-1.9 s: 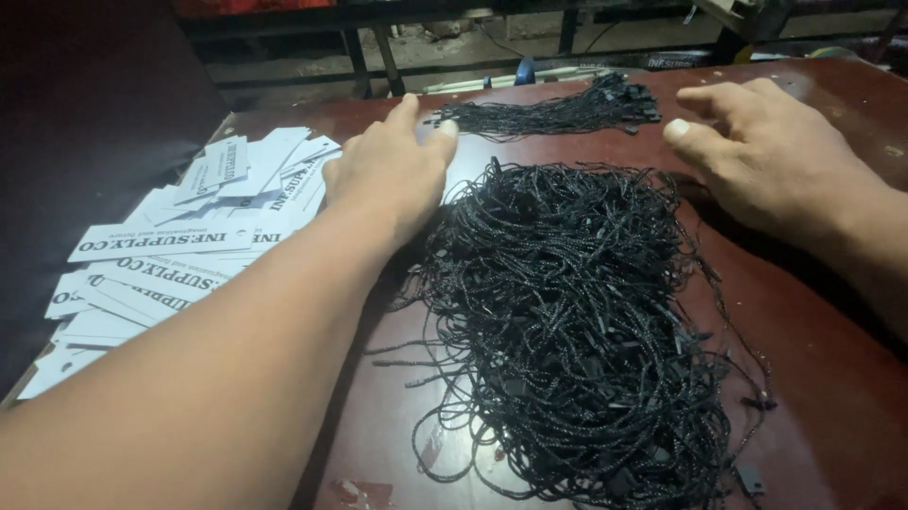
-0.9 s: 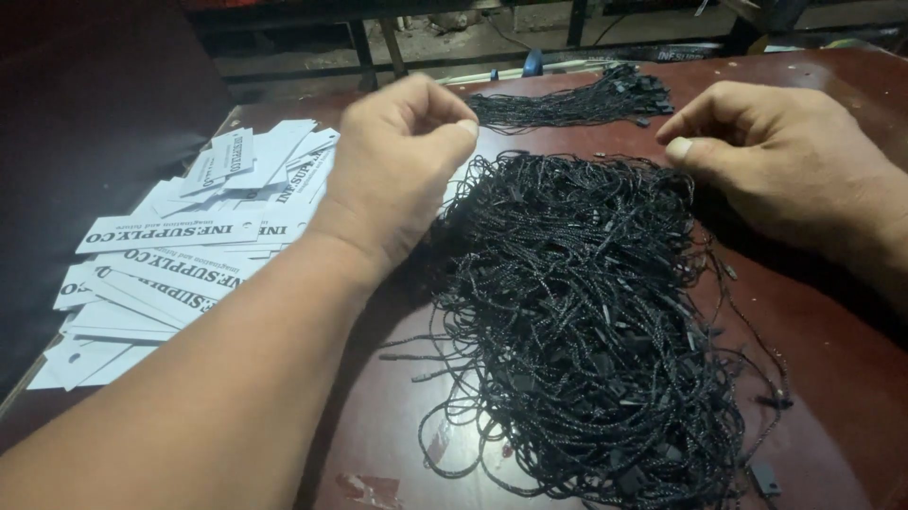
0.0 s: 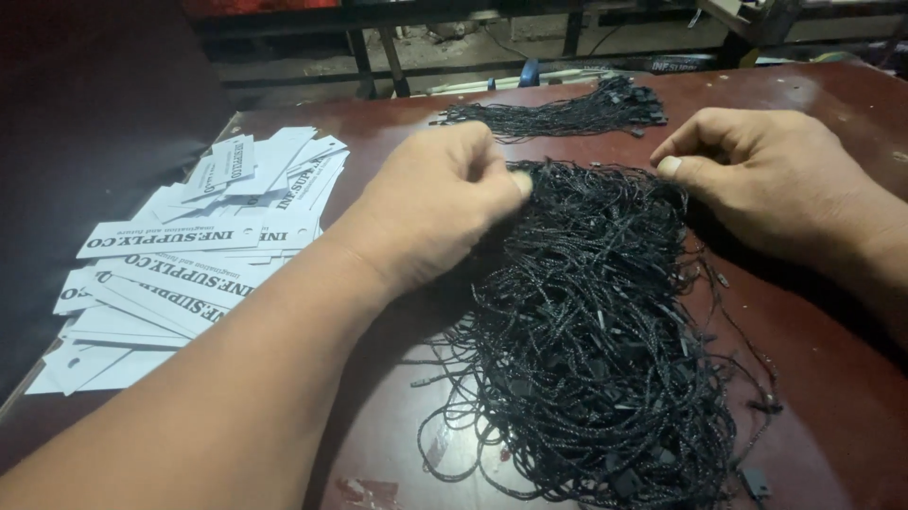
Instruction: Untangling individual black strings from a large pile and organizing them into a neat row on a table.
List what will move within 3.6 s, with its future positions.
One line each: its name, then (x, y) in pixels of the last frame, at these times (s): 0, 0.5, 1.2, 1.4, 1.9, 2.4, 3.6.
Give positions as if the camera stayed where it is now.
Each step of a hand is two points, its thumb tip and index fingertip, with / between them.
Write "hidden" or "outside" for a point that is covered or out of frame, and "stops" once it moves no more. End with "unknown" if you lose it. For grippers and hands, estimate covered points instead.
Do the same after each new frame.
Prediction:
black tag string: hidden (620, 90) (609, 164) (619, 149) (598, 110) (580, 121) (574, 138)
left hand: (525, 182)/(488, 196) (545, 116)/(531, 136) (614, 202)/(624, 179) (604, 174)/(586, 207) (511, 123)/(501, 165) (469, 131)/(464, 173) (445, 128)/(444, 164)
right hand: (665, 165)/(656, 174) (704, 87)/(690, 79) (616, 155)/(627, 156) (641, 137)/(639, 127) (686, 115)/(688, 110) (692, 107)/(701, 122) (698, 111)/(679, 114)

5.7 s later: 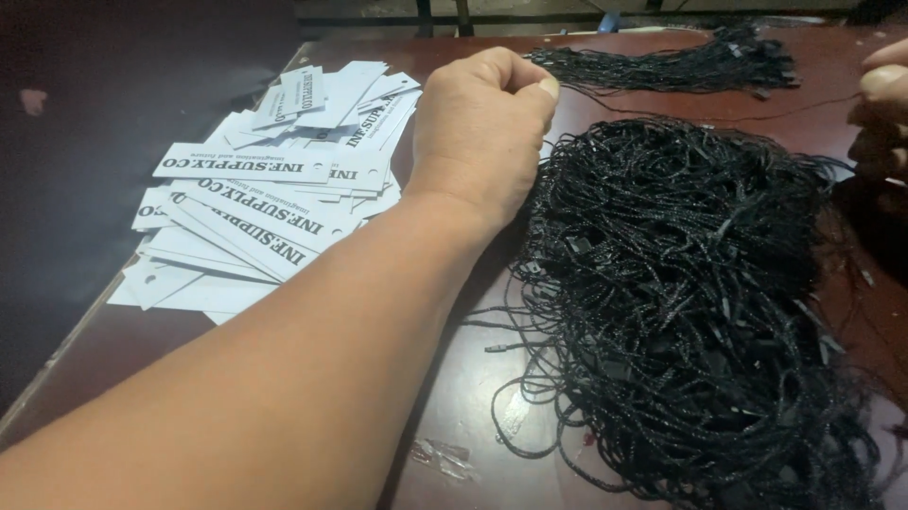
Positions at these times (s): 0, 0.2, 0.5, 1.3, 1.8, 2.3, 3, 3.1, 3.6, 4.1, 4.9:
black tag string: (705, 119) (706, 86) (706, 75) (705, 83) (674, 95) (662, 100) (657, 104) (657, 106) (659, 106) (658, 107) (669, 96)
left hand: (547, 90)/(555, 108) (549, 76)/(547, 92) (549, 50)/(546, 104) (539, 79)/(542, 96) (535, 72)/(541, 97) (526, 85)/(530, 92) (532, 85)/(529, 98) (530, 86)/(530, 99) (519, 90)/(528, 100) (506, 90)/(529, 84) (576, 112)/(547, 94)

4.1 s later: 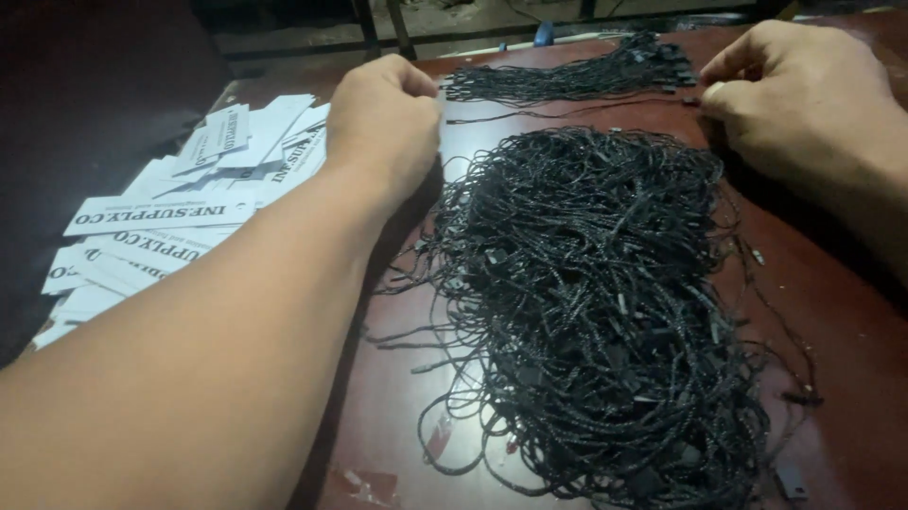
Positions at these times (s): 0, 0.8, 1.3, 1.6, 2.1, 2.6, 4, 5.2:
left hand: (418, 112)/(441, 104) (486, 127)/(462, 111) (424, 38)/(426, 63) (438, 46)/(458, 113) (460, 48)/(480, 134) (501, 137)/(490, 161) (467, 133)/(468, 151) (671, 130)/(655, 160)
right hand: (703, 93)/(705, 93) (695, 114)/(689, 97) (697, 87)/(688, 83) (672, 142)/(655, 128) (665, 149)/(658, 153) (665, 175)/(669, 173) (672, 190)/(668, 178) (670, 89)/(690, 73)

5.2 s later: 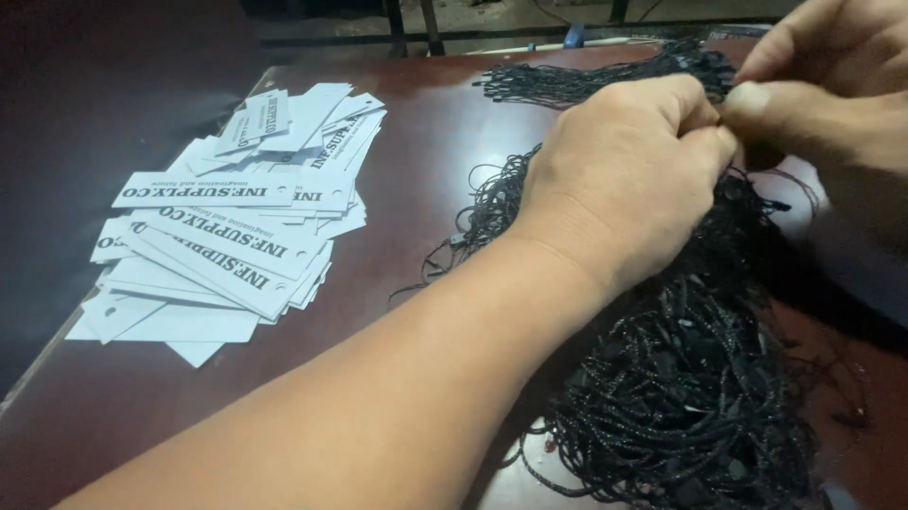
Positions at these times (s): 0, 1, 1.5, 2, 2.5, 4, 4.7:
black tag string: (721, 113) (702, 115) (710, 104) (703, 108) (672, 107) (743, 120) (725, 126)
left hand: (730, 140)/(708, 169) (666, 113)/(670, 124) (692, 72)/(679, 111) (661, 60)/(660, 96) (601, 102)/(609, 59) (729, 119)/(726, 147) (579, 122)/(606, 112)
right hand: (725, 98)/(747, 83) (694, 139)/(694, 119) (719, 128)/(707, 122) (740, 124)/(744, 127) (750, 139)/(724, 103) (782, 112)/(771, 64) (794, 128)/(783, 106)

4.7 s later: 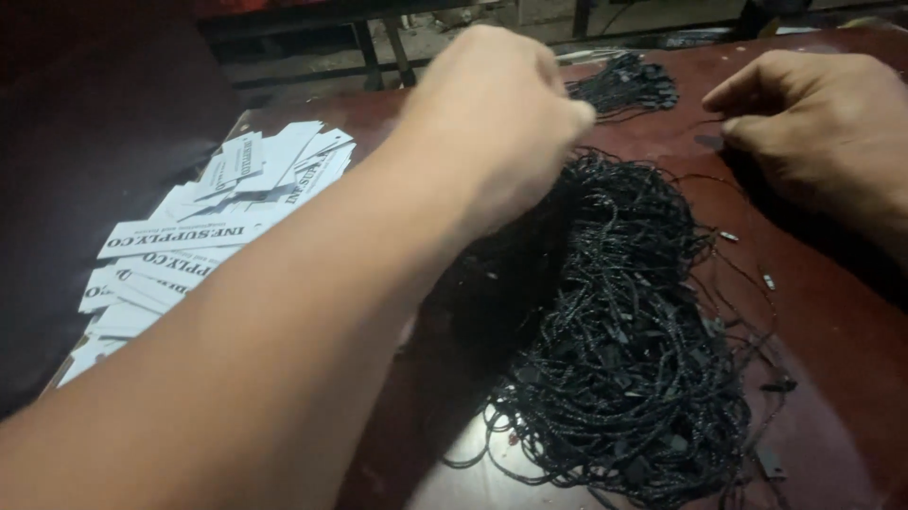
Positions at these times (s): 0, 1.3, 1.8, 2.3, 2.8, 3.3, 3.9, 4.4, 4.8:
black tag string: (655, 133) (572, 123) (575, 138) (574, 132) (570, 128) (565, 124) hidden hidden hidden
left hand: (523, 142)/(547, 130) (434, 115)/(437, 140) (435, 130)/(452, 141) (433, 140)/(443, 117) (450, 124)/(441, 118) (449, 136)/(436, 129) (459, 147)/(443, 135) (567, 181)/(559, 169) (508, 173)/(534, 153)
right hand: (720, 129)/(709, 111) (714, 119)/(702, 112) (686, 124)/(685, 126) (672, 114)/(686, 119) (692, 101)/(693, 115) (682, 133)/(684, 135) (664, 192)/(644, 178) (658, 182)/(636, 170) (662, 178)/(664, 180)

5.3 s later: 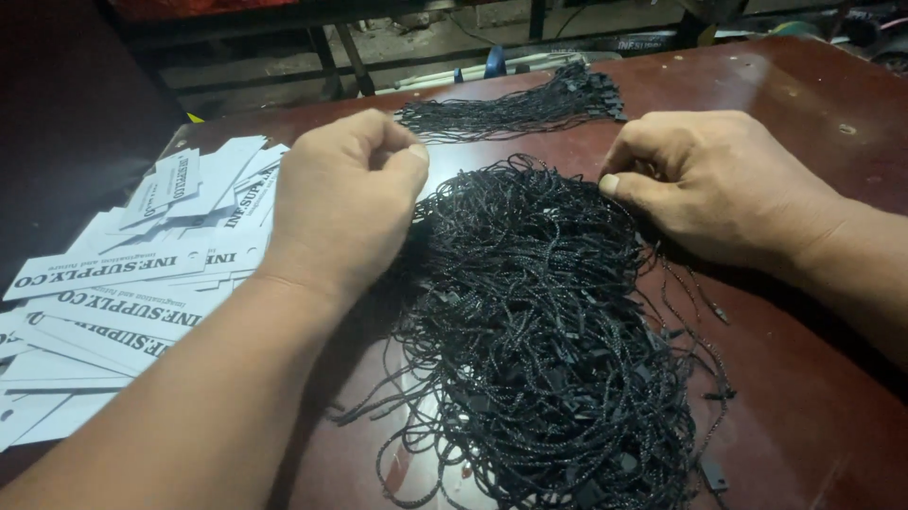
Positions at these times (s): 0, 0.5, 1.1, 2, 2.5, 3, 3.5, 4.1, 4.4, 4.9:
left hand: (422, 164)/(436, 173) (452, 153)/(433, 160) (431, 256)/(425, 251) (414, 197)/(422, 200) (440, 188)/(447, 187) (425, 215)/(405, 221) (398, 224)/(396, 226) (383, 251)/(409, 256) (415, 225)/(411, 234) (445, 182)/(426, 186)

